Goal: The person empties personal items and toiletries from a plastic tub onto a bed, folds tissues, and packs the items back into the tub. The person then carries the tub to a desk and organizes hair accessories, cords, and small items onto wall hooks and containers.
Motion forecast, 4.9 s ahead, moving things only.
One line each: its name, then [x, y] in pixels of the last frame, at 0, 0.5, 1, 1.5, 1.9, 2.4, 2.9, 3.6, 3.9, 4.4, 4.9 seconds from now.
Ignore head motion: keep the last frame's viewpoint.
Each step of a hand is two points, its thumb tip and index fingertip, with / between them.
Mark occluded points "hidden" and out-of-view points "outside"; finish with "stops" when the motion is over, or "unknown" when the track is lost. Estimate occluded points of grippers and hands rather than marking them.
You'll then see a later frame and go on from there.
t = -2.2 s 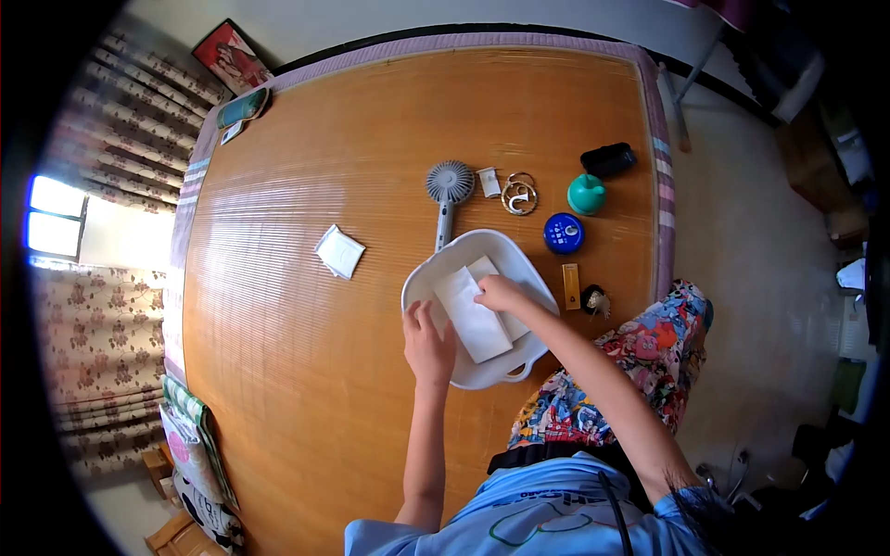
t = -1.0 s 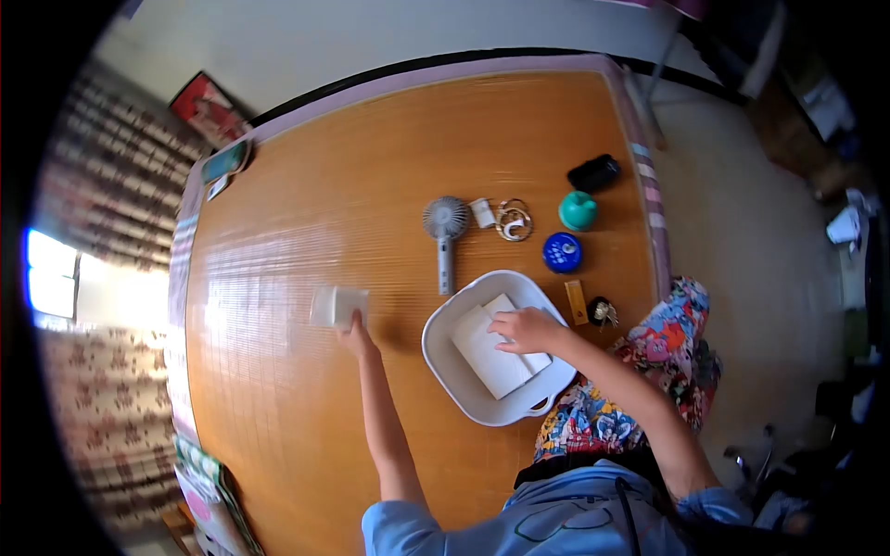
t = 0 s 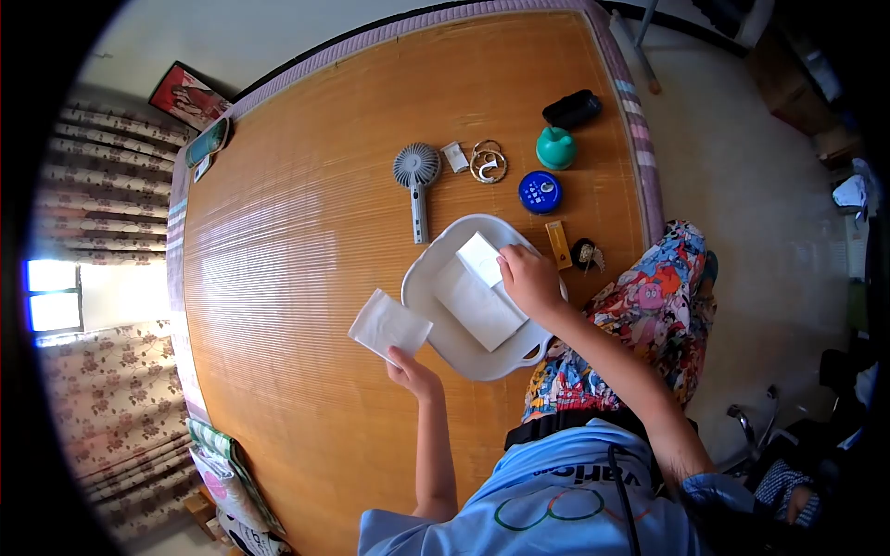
white tissue packet: [389, 328] [399, 318] [509, 324] [514, 322] [503, 326] [507, 325] [509, 322] [514, 303] [516, 285] [524, 301] [527, 282]
small folded white tissue: [481, 260] [482, 272] [488, 266] [493, 261] [494, 262] [491, 262] [491, 265] [501, 261] [501, 261] [501, 261] hidden
left hand: [388, 348]/[395, 333] [389, 339]/[391, 321] [506, 340]/[514, 324] [509, 342]/[515, 332] [497, 352]/[493, 347] [496, 348]/[494, 341] [496, 345]/[498, 333] [504, 317]/[513, 324] [521, 304]/[531, 302] [526, 336]/[535, 336] [513, 281]/[528, 262]
right hand: [500, 260]/[504, 259] [497, 268]/[505, 271] [513, 266]/[512, 263] [515, 262]/[516, 260] [518, 263]/[517, 261] [516, 269]/[512, 252] [506, 278]/[498, 266] [532, 286]/[528, 269] [534, 289]/[532, 263] [530, 288]/[529, 282] [532, 296]/[534, 279]

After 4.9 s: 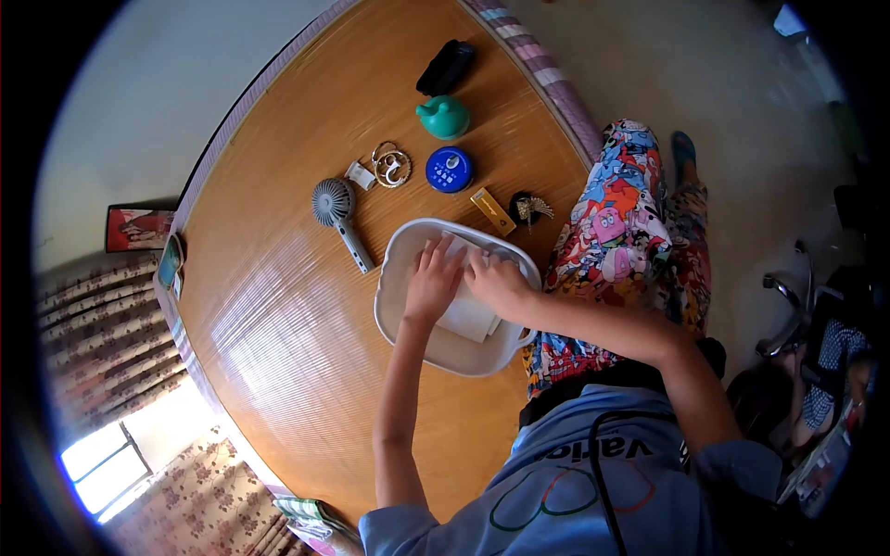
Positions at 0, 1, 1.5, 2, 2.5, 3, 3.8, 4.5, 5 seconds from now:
white tissue packet: [476, 264] [478, 267] [480, 274] [476, 291] stops
round blue tin: [449, 170] [449, 170] [449, 170] [449, 170] [449, 171] [394, 277] [427, 268] [436, 272] [436, 272]
grey handheld fan: [337, 214] [337, 214] [337, 214] [337, 214] [337, 214] [337, 214] [337, 214] [337, 214] [280, 245]
left hand: [460, 271]/[464, 248] [460, 282]/[447, 247] [466, 295]/[459, 265] [462, 308]/[444, 282] [466, 191]/[423, 155] [390, 291]/[377, 266] [451, 268]/[400, 272] [345, 252]/[324, 259] [295, 248]/[302, 246]
right hand: [486, 277]/[479, 260] [474, 286]/[479, 278] [483, 289]/[484, 283] [484, 312]/[482, 302] [531, 217]/[527, 201] [520, 260]/[503, 238] [488, 327]/[468, 311] [492, 328]/[476, 313] [491, 331]/[475, 310]

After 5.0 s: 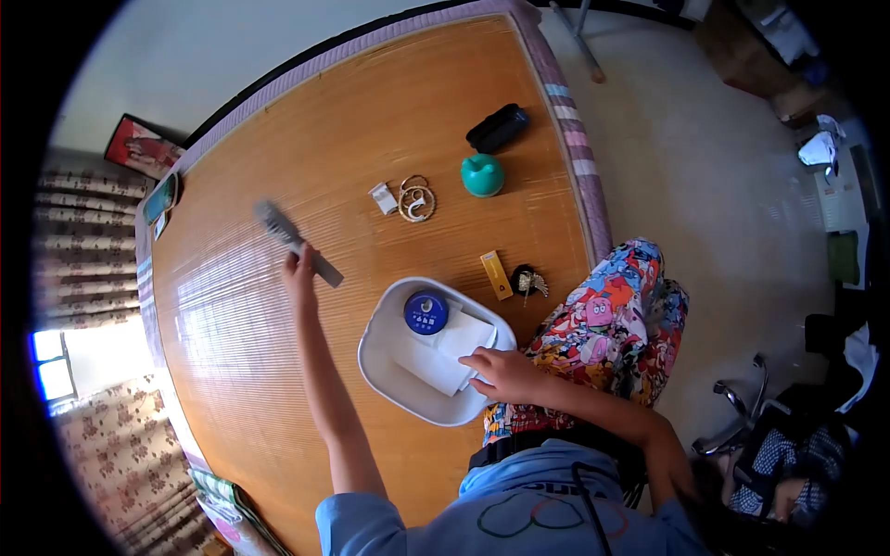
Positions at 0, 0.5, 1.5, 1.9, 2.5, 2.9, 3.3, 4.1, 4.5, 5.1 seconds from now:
grey handheld fan: [291, 236] [406, 369] [311, 244] [304, 251] stops
green apple-shaped container: [483, 175] [483, 175] [483, 175] [486, 175] [456, 197] stops
black glasses case: [498, 128] [498, 128] [498, 128] [498, 128] [498, 128] [498, 128] [498, 128] [442, 324] [472, 340] [412, 351]
left hand: [304, 245]/[309, 244] [425, 381]/[423, 363] [319, 257]/[321, 264] [490, 187]/[488, 149] [488, 235]/[485, 210] [494, 274]/[504, 261] [514, 209]/[513, 193] [423, 353]/[431, 343] [451, 351]/[457, 344] [423, 377]/[424, 368]
right hand: [472, 382]/[463, 360] [472, 379]/[461, 364] [471, 386]/[461, 367] [482, 370]/[474, 352] [495, 347]/[490, 329] [507, 333]/[503, 316] [515, 308]/[512, 293] [560, 298]/[555, 285] [541, 337]/[535, 326] [530, 356]/[524, 345]

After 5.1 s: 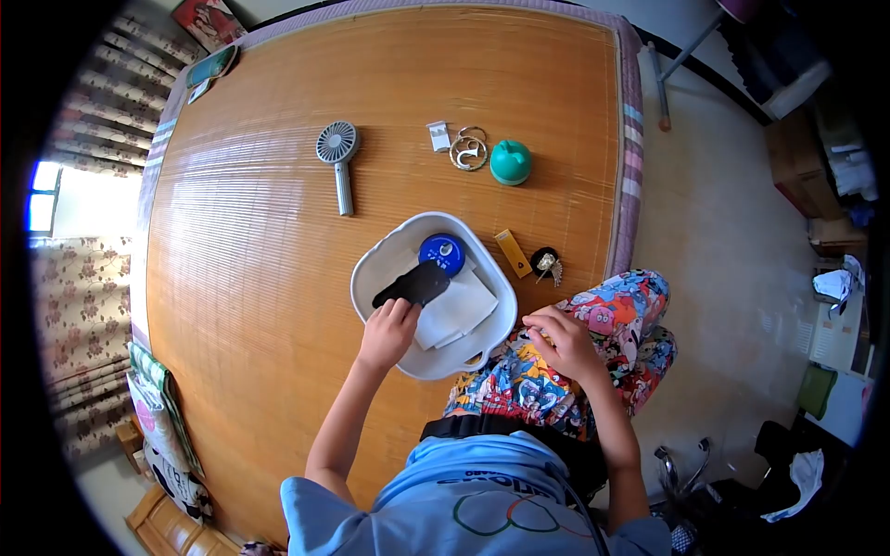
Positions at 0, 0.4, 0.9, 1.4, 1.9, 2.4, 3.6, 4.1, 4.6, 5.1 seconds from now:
round blue tin: [441, 254] [441, 254] [441, 254] [441, 254] [441, 254] [441, 254] [449, 260] [414, 307] [431, 327] [433, 327]
black glasses case: [412, 288] [395, 274] [457, 301] [461, 288] [466, 307] [475, 307] [487, 293] [481, 289] [460, 274] [452, 264]
left hand: [411, 318]/[417, 309] [402, 300]/[403, 293] [450, 331]/[456, 320] [465, 313]/[465, 305] [445, 328]/[458, 318] [452, 325]/[466, 318] [445, 287]/[469, 247] [420, 329]/[430, 291] [436, 349]/[448, 316] [430, 349]/[450, 323]
right hand: [532, 332]/[531, 320] [526, 337]/[524, 326] [522, 339]/[522, 329] [520, 339]/[520, 330] [528, 334]/[526, 323] [526, 336]/[525, 325] [476, 325]/[487, 309] [476, 319]/[492, 295] [471, 302]/[477, 292] [467, 288]/[470, 278]

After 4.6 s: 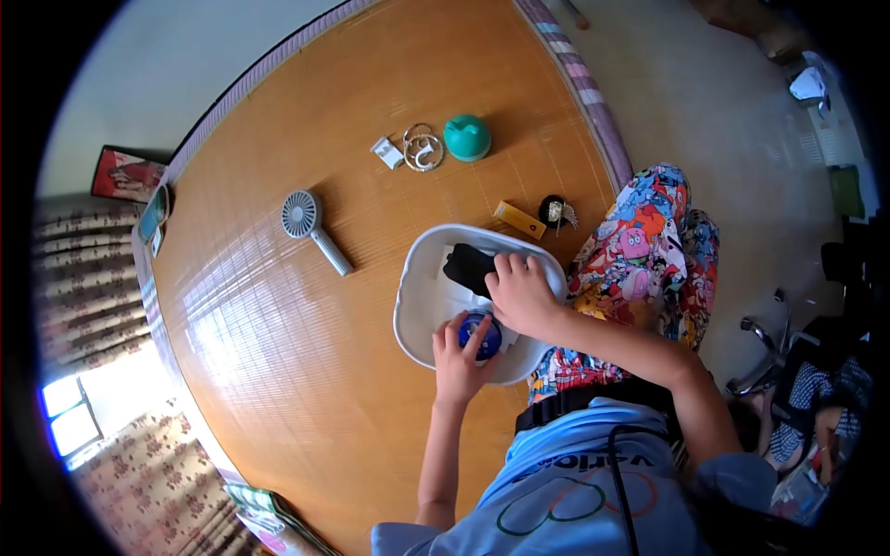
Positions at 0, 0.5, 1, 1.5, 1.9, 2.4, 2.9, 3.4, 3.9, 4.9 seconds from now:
round blue tin: [478, 336] [480, 335] [478, 337] [482, 336] [523, 318] [500, 347] [370, 239] [383, 209] stops
silver bangles: [424, 152] [424, 152] [424, 152] [424, 152] [424, 152] [424, 152] [424, 152] [424, 152] [424, 148] [477, 272]
slim yellow box: [519, 220] [519, 220] [511, 199] [505, 182] [514, 181] [519, 217] stops
left hand: [494, 354]/[488, 319] [488, 356]/[493, 324] [486, 358]/[492, 324] [490, 355]/[496, 321] [544, 333]/[526, 297] [519, 360]/[489, 326] [389, 234]/[351, 225] [395, 182]/[379, 161] [411, 141]/[402, 141] [455, 277]/[450, 274]
right hand: [502, 293]/[502, 281] [490, 284]/[488, 273] [514, 210]/[511, 207] [509, 210]/[506, 196] [515, 208]/[515, 181] [570, 205]/[573, 192] [551, 232]/[558, 213] [550, 224]/[557, 206] [556, 208]/[559, 187] [505, 263]/[491, 256]

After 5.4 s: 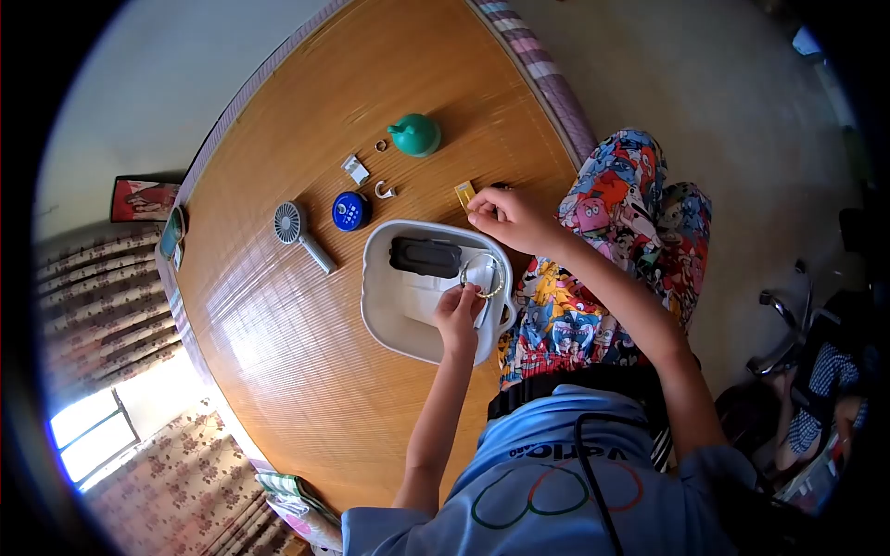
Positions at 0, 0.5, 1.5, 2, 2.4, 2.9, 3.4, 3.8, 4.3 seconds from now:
silver bangles: [481, 275] [482, 270] [475, 264] [478, 263] [465, 267] stops
small metal ring: [381, 145] [381, 145] [381, 145] [381, 145] [381, 145] [378, 139] [420, 200] [466, 269] [466, 269]
left hand: [466, 284]/[470, 286] [468, 280]/[473, 281] [439, 284]/[436, 283] [437, 268]/[441, 274] [376, 240]/[374, 245] [383, 150]/[385, 143] [484, 277]/[476, 261] [398, 232]/[388, 229] [372, 186]/[356, 169]
right hand: [469, 217]/[471, 211] [469, 223]/[471, 214] [475, 293]/[473, 285] [482, 297]/[476, 288] [451, 285]/[448, 276] [485, 214]/[488, 204] [472, 215]/[471, 203] [454, 211]/[458, 203] [457, 218]/[458, 208]

